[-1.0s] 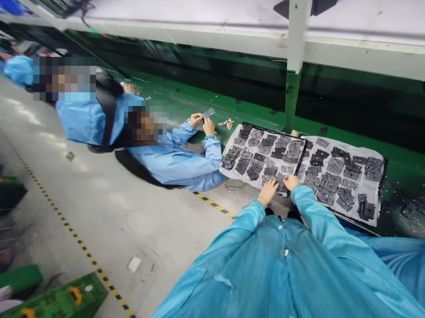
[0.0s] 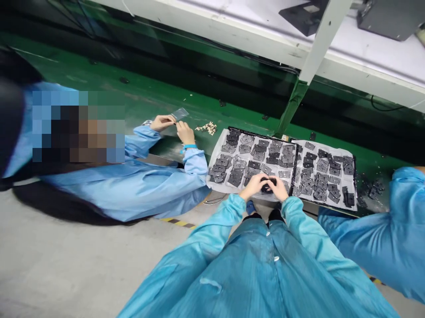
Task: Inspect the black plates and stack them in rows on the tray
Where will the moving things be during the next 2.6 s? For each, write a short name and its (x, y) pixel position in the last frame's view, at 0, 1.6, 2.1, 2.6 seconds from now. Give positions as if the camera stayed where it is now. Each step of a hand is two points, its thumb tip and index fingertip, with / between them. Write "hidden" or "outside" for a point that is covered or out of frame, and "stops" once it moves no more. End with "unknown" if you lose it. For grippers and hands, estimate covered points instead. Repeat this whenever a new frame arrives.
left hand: (266, 180)/(267, 179) (284, 192)/(287, 197) (294, 200)/(287, 199) (303, 187)/(297, 187)
right hand: (269, 181)/(270, 178) (334, 208)/(333, 212) (358, 211)/(353, 212) (354, 191)/(356, 193)

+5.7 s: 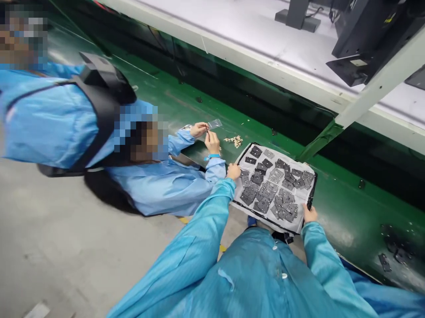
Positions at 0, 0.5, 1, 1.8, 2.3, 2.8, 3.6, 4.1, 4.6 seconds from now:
black tray with white liner and loose plates: (272, 187) (288, 199) (308, 204) (311, 201) stops
black plate: hidden hidden hidden (284, 215) (308, 201) (314, 196) (308, 197) (277, 215) (276, 209)
left hand: (242, 166)/(239, 166) (253, 181)/(254, 176) (270, 198)/(271, 192) (283, 224)/(283, 218) (303, 195)/(302, 196) (312, 189)/(313, 190) (302, 189)/(303, 192) (273, 208)/(275, 211) (269, 209)/(272, 209)

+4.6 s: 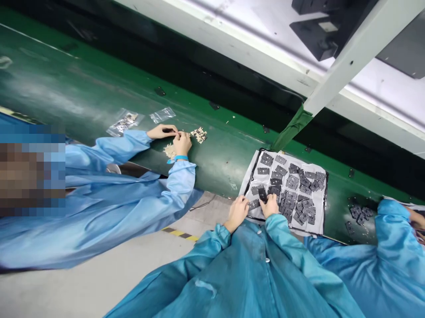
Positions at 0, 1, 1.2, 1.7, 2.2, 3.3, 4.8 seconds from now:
black plate: (263, 194) (256, 192) (256, 193) (255, 206) (255, 207) (255, 209) hidden
black plate: hidden hidden hidden hidden (267, 200) (258, 191) (255, 208)
left hand: (246, 205)/(250, 204) (253, 190)/(255, 188) (251, 191)/(254, 189) (252, 201)/(255, 199) (248, 207)/(255, 203) (256, 195)/(257, 187) (254, 193)/(257, 186)
right hand: (262, 200)/(266, 198) (262, 189)/(261, 187) (264, 190)/(261, 188) (263, 202)/(262, 202) (271, 197)/(270, 198) (261, 188)/(263, 190) (262, 194)/(264, 189)

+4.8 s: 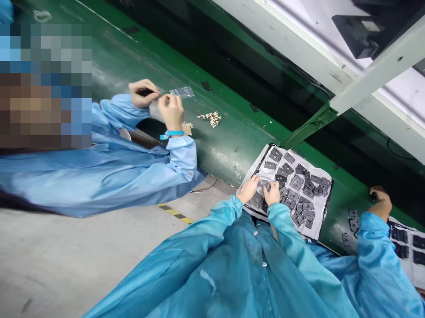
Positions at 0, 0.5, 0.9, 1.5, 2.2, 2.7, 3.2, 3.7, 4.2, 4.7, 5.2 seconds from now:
black plate: (264, 186) (271, 184) (269, 186) (261, 191) (257, 199) hidden hidden hidden hidden hidden hidden
black plate: hidden hidden hidden hidden hidden hidden (278, 192) (290, 195) (285, 190) (279, 188) (275, 190)
left hand: (257, 186)/(262, 180) (268, 181)/(270, 183) unknown
right hand: (266, 188)/(268, 183) (278, 183)/(274, 182) (276, 185)/(273, 183) (267, 190)/(265, 189) (281, 195)/(283, 193) (276, 198)/(281, 194) (276, 197)/(281, 193) (289, 195)/(294, 192) (294, 191)/(290, 189) (286, 185)/(283, 184) (284, 186)/(282, 185)

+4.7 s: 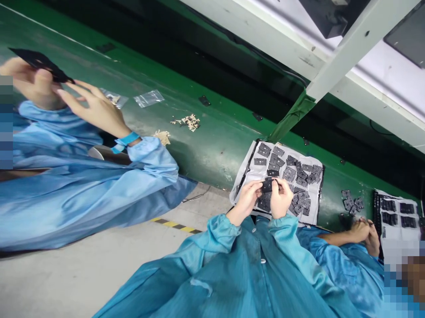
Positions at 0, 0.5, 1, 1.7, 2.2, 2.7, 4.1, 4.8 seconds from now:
black plate: (268, 185) (266, 187) (254, 183) (253, 187) hidden hidden hidden hidden
black plate: hidden hidden hidden (272, 181) (271, 184) (271, 188) (253, 185) hidden
black plate: hidden hidden hidden hidden hidden hidden (264, 204) (266, 187)
left hand: (263, 185)/(263, 184) (261, 184)/(263, 183) (252, 182)/(254, 180) (251, 189)/(256, 184) (254, 189)/(257, 182) (267, 182)/(270, 184) (250, 184)/(253, 178) (267, 186)/(265, 183)
right hand: (275, 181)/(272, 181) (275, 181)/(273, 181) (265, 192)/(270, 184) (270, 193)/(271, 189) (276, 186)/(277, 188) (279, 186)/(277, 183) (264, 210)/(264, 205) (268, 190)/(270, 184)

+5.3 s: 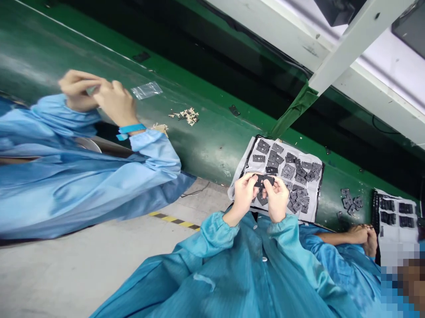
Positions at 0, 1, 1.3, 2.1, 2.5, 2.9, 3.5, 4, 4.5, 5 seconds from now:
black plate: (264, 181) (253, 180) hidden hidden hidden hidden hidden hidden hidden hidden
black plate: (258, 158) (258, 158) (261, 158) (276, 167) (268, 166) (257, 163) (263, 156) stops
black plate: hidden hidden hidden hidden (279, 159) (272, 156) (267, 147) (266, 152) (261, 150) hidden
black plate: hidden hidden hidden hidden hidden hidden hidden hidden (275, 149) (265, 150)
left hand: (256, 176)/(260, 177) (249, 178)/(251, 175) (258, 163)/(259, 157) (277, 169)/(275, 167) (262, 162)/(264, 164) (256, 162)/(257, 162) (265, 146)/(263, 144) (260, 146)/(263, 148) (259, 150)/(259, 151) (264, 147)/(262, 147)
right hand: (266, 181)/(268, 179) (267, 189)/(266, 192) (278, 203)/(275, 206) (282, 167)/(279, 167) (273, 167)/(270, 166) (270, 153)/(268, 151) (270, 146)/(269, 147) (273, 150)/(269, 151) (274, 144)/(271, 145) (270, 148)/(267, 149)

